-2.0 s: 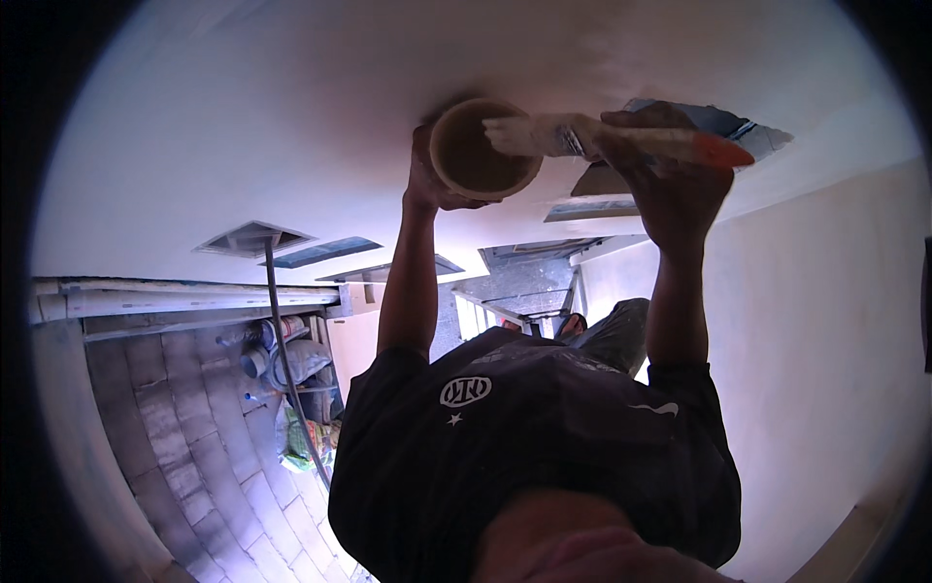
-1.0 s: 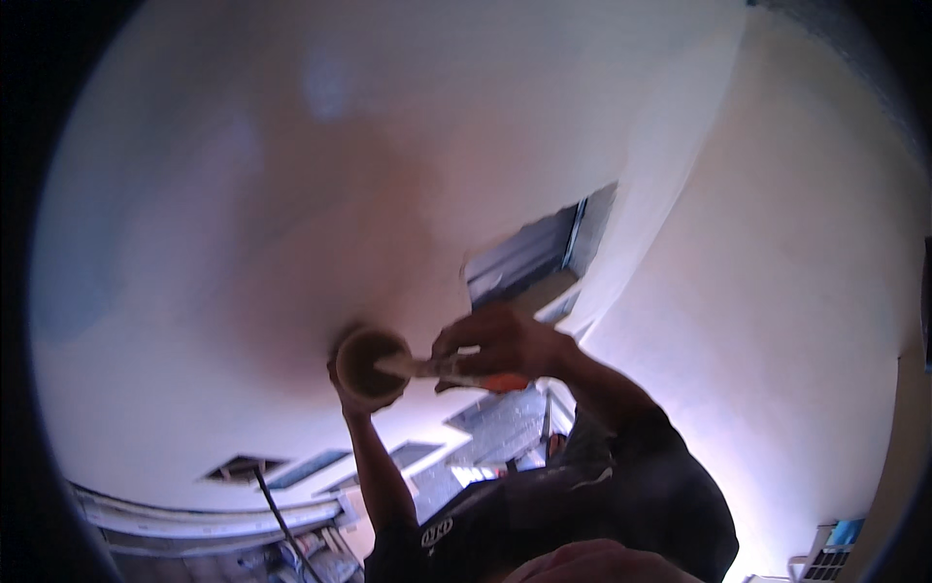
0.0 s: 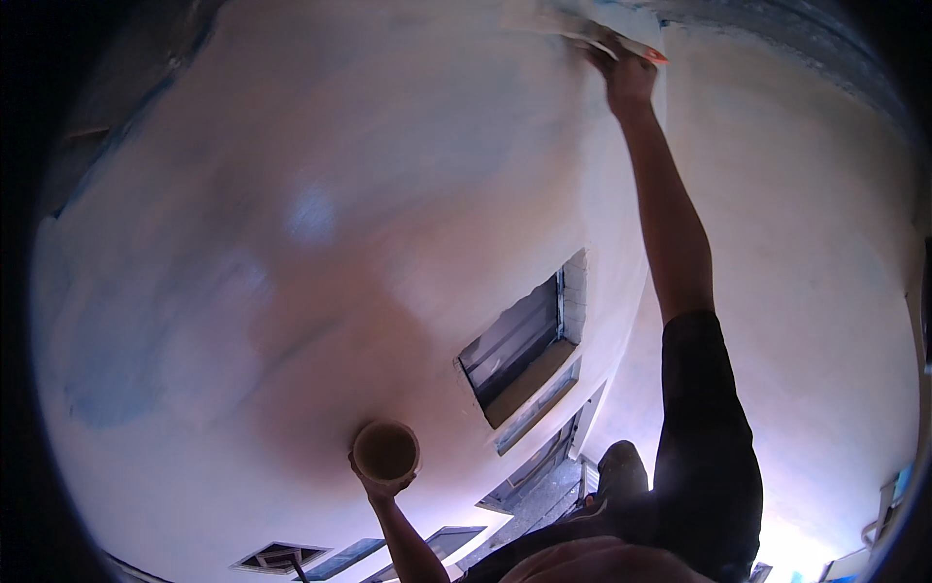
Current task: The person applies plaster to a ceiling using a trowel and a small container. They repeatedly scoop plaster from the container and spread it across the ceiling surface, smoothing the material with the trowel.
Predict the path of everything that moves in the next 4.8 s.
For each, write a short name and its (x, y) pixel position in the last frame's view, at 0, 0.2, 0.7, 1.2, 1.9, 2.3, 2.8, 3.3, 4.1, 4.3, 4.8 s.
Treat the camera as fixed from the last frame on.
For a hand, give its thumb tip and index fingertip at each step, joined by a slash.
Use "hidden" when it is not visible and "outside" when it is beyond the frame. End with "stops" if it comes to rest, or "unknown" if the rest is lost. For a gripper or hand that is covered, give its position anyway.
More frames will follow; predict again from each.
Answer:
paintbrush with orange-tipped handle: (609, 39) (669, 58) (552, 43) (592, 18) (632, 12) (639, 46) (516, 16) (633, 26) (461, 38) (697, 149) (636, 359)
right hand: (610, 43)/(609, 36) (661, 54)/(667, 56) (561, 39)/(554, 31) (589, 20)/(591, 11) (635, 9)/(633, 4) (637, 35)/(639, 39) (517, 16)/outside (605, 25)/(613, 26) (448, 46)/(451, 51) (706, 144)/(706, 151) (640, 355)/(635, 348)

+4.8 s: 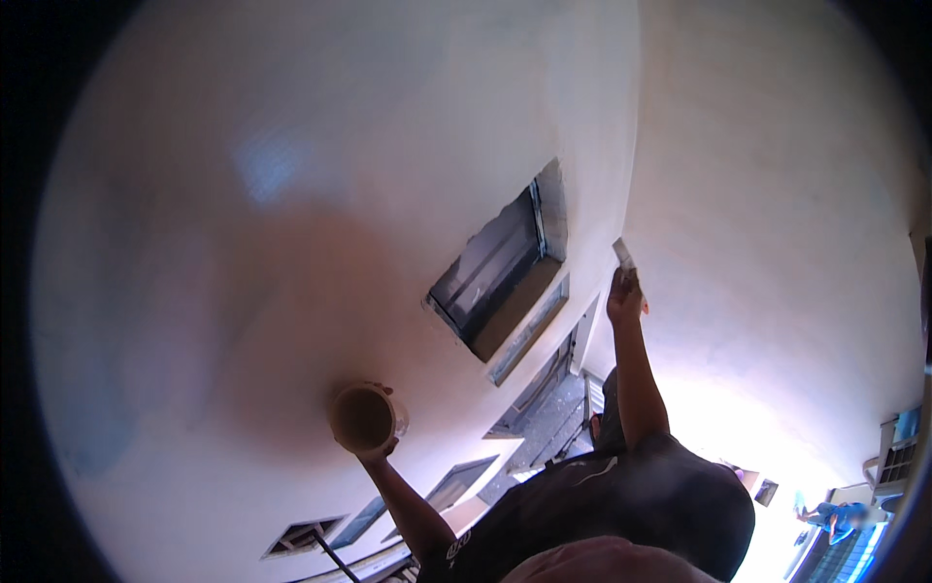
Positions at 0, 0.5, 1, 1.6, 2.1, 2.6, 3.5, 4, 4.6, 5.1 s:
paintbrush with orange-tipped handle: (631, 274) (626, 20) (392, 83) (496, 41) (453, 287) (615, 231) (637, 236) (677, 257) (684, 282) (691, 284)
right hand: (634, 269)/(629, 262) (611, 18)/(613, 13) (382, 101)/(375, 100) (467, 65)/(469, 54) (443, 297)/(432, 278) (615, 234)/(610, 219) (641, 240)/(642, 227) (676, 258)/(677, 251) (687, 282)/(686, 279) (692, 286)/(692, 281)

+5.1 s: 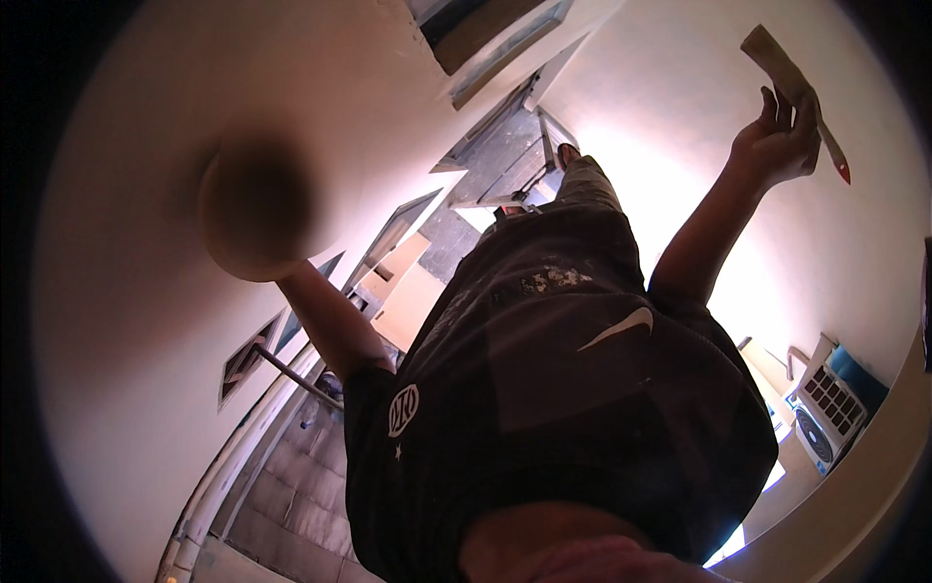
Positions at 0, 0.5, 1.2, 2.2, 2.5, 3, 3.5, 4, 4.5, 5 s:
small plastic cup: (262, 204) (257, 198) (254, 202) (263, 201) (293, 162) (289, 133) (521, 7) (563, 4) (522, 12) (528, 8)
paintbrush with orange-tipped handle: (801, 96) (800, 71) (814, 61) (768, 28) (799, 17) (786, 26) (790, 24) (764, 19) outside outside
left hand: (301, 227)/(231, 145) (308, 223)/(231, 140) (309, 193)/(221, 144) (315, 193)/(234, 181) (331, 169)/(252, 170) (339, 154)/(250, 143) (564, 50)/outside (589, 33)/outside (549, 38)/(513, 1) (554, 36)/outside
right hand: (807, 102)/(799, 93) (807, 79)/(804, 68) (815, 58)/(810, 48) (772, 28)/(765, 20) (802, 18)/(793, 4) (792, 27)/(781, 15) (796, 25)/(784, 9) (760, 14)/(749, 1) outside outside

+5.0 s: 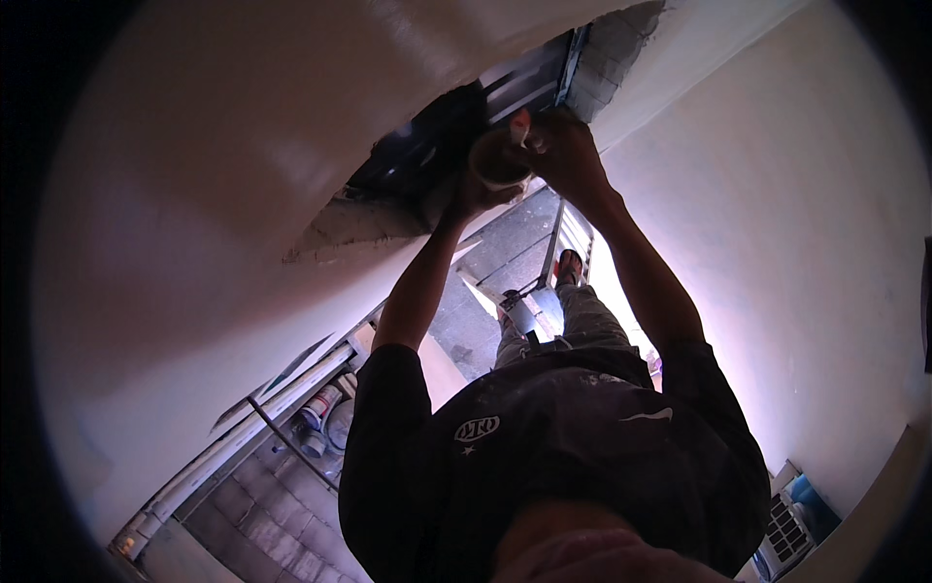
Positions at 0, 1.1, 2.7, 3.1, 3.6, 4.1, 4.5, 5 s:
small plastic cup: (501, 160) (502, 157) (501, 160) (484, 152) stops
paintbrush with orange-tipped handle: (520, 138) (542, 136) (557, 131) (554, 125) (586, 120) hidden hidden hidden
left hand: (519, 195)/(502, 140) (522, 189)/(496, 139) (515, 191)/(491, 145) (503, 180)/(482, 140) (496, 174)/(475, 142) stops
right hand: (513, 147)/(521, 134) (543, 137)/(545, 127) (562, 125)/(580, 119) (554, 133)/(563, 126) (595, 118)/(583, 109) unknown

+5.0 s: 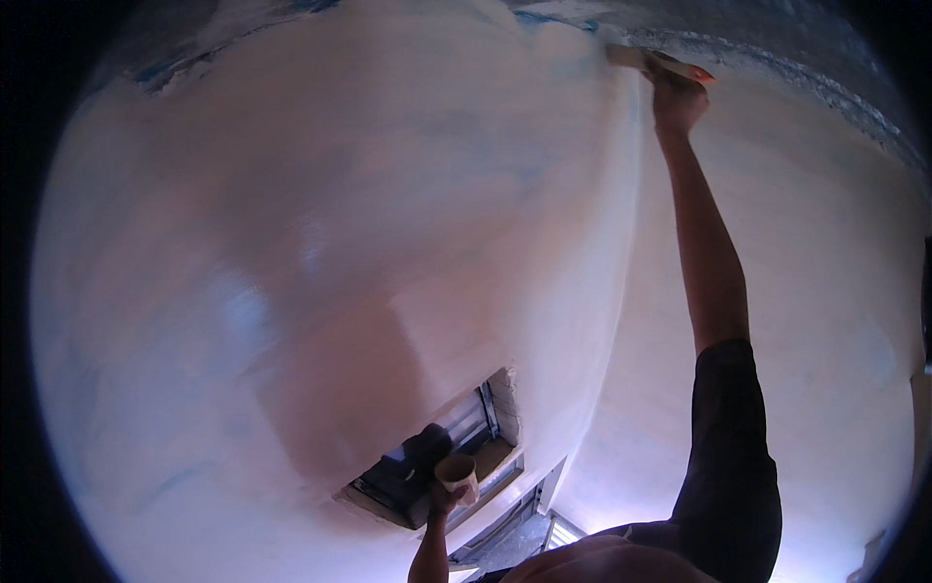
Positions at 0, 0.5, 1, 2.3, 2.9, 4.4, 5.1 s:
paintbrush with orange-tipped handle: (660, 64) (588, 70) (608, 66) (663, 70) (657, 72) (658, 118) (651, 142)
right hand: (644, 66)/(650, 63) (591, 74)/(588, 63) (616, 65)/(616, 54) (651, 65)/(655, 66) (649, 69)/(651, 63) (644, 117)/(647, 107) (638, 139)/(640, 132)

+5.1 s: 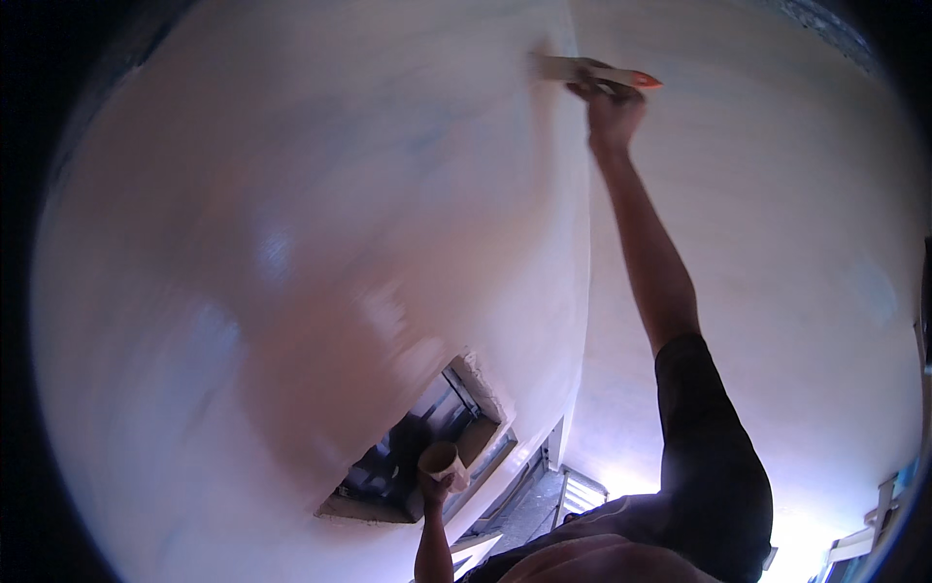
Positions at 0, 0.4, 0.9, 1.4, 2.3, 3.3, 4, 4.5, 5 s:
paintbrush with orange-tipped handle: (597, 73) (477, 143) (550, 109) (623, 79) (445, 80) (405, 69) outside (607, 2) outside
right hand: (580, 72)/(582, 63) (443, 147)/(444, 125) (537, 114)/(537, 96) (600, 78)/(600, 71) (410, 89)/(411, 65) (420, 72)/(402, 59) (487, 2)/outside outside outside

